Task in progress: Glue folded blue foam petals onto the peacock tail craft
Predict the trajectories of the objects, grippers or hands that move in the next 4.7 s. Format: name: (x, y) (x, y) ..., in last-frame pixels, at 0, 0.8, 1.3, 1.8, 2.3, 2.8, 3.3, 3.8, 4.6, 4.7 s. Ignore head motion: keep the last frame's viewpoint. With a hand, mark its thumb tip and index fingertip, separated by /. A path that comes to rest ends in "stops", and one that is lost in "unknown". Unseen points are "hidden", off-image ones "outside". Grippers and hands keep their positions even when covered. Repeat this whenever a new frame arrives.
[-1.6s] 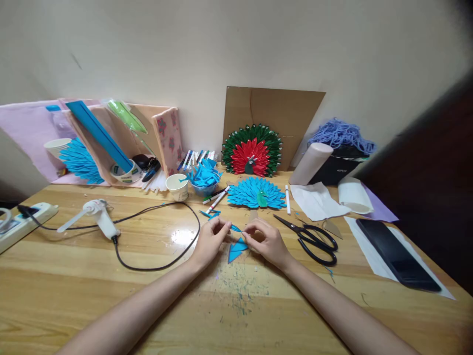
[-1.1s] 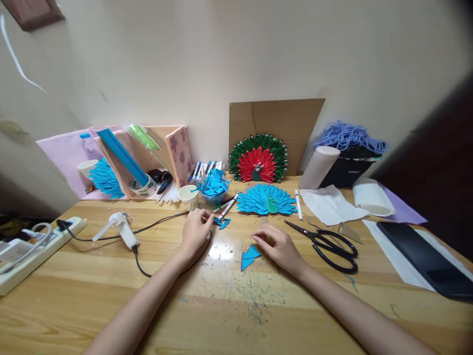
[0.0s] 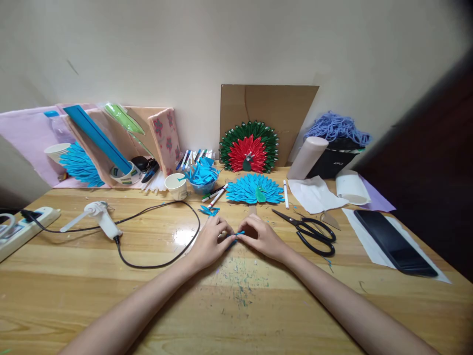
left hand: (236, 236)/(235, 237) (235, 235)/(238, 243) (233, 234)/(236, 245) (233, 232)/(234, 243) (233, 232)/(234, 242) (235, 234)/(236, 242) (234, 238)/(238, 242) (234, 235)/(238, 239) (234, 226)/(234, 234) (235, 226)/(235, 233)

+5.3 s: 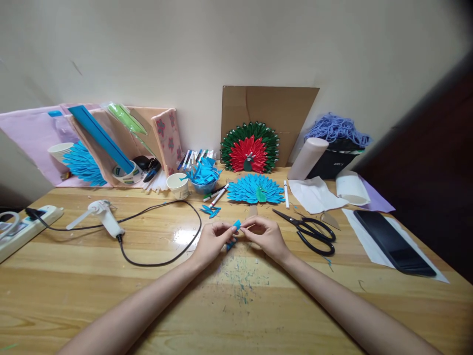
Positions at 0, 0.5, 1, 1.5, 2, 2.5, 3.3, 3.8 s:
left hand: (238, 228)/(240, 232) (240, 232)/(239, 235) (236, 231)/(233, 234) (230, 220)/(237, 239) (235, 226)/(234, 235) (236, 228)/(238, 233) stops
right hand: (242, 230)/(241, 229) (241, 232)/(243, 228) (242, 229)/(249, 228) (245, 228)/(240, 215) (245, 231)/(240, 230) stops

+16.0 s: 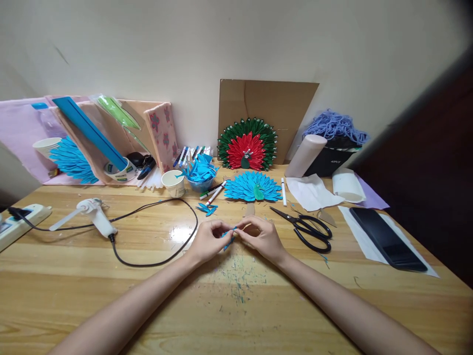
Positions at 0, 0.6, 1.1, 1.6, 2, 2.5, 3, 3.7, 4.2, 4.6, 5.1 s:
left hand: (237, 232)/(236, 234) (232, 227)/(233, 236) (234, 228)/(232, 235) (235, 229)/(234, 234) (234, 234)/(234, 236) (234, 236)/(232, 238) (234, 233)/(234, 235) (231, 224)/(229, 228) (234, 228)/(232, 230) stops
right hand: (238, 231)/(236, 228) (239, 233)/(237, 232) (238, 234)/(235, 232) (238, 231)/(238, 232) (238, 234)/(239, 233) (237, 236)/(246, 234) (238, 231)/(246, 233) (239, 229)/(235, 226) (239, 227)/(238, 233) stops

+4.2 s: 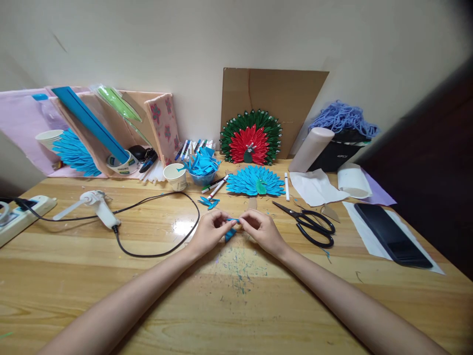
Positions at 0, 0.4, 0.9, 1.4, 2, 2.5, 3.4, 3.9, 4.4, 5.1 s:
blue foam triangle piece: (234, 220) (235, 221) (235, 221) (233, 215) (67, 247) (72, 242) (80, 242) stops
white hot glue gun: (102, 206) (102, 206) (102, 206) (102, 206) (102, 206) (115, 212) (115, 235) (116, 235) (121, 229) (118, 234)
left hand: (236, 221)/(234, 223) (237, 223)/(234, 225) (238, 222)/(234, 227) (227, 212)/(229, 220) (53, 251)/(71, 250) (58, 243)/(71, 243) (66, 244)/(79, 244) stops
right hand: (241, 221)/(240, 226) (242, 219)/(241, 226) (243, 218)/(240, 224) (244, 214)/(239, 221) (146, 232)/(150, 227) (103, 227)/(112, 232) (109, 252)/(115, 254) (110, 252)/(117, 255) (114, 246)/(118, 247) (112, 250)/(117, 251)

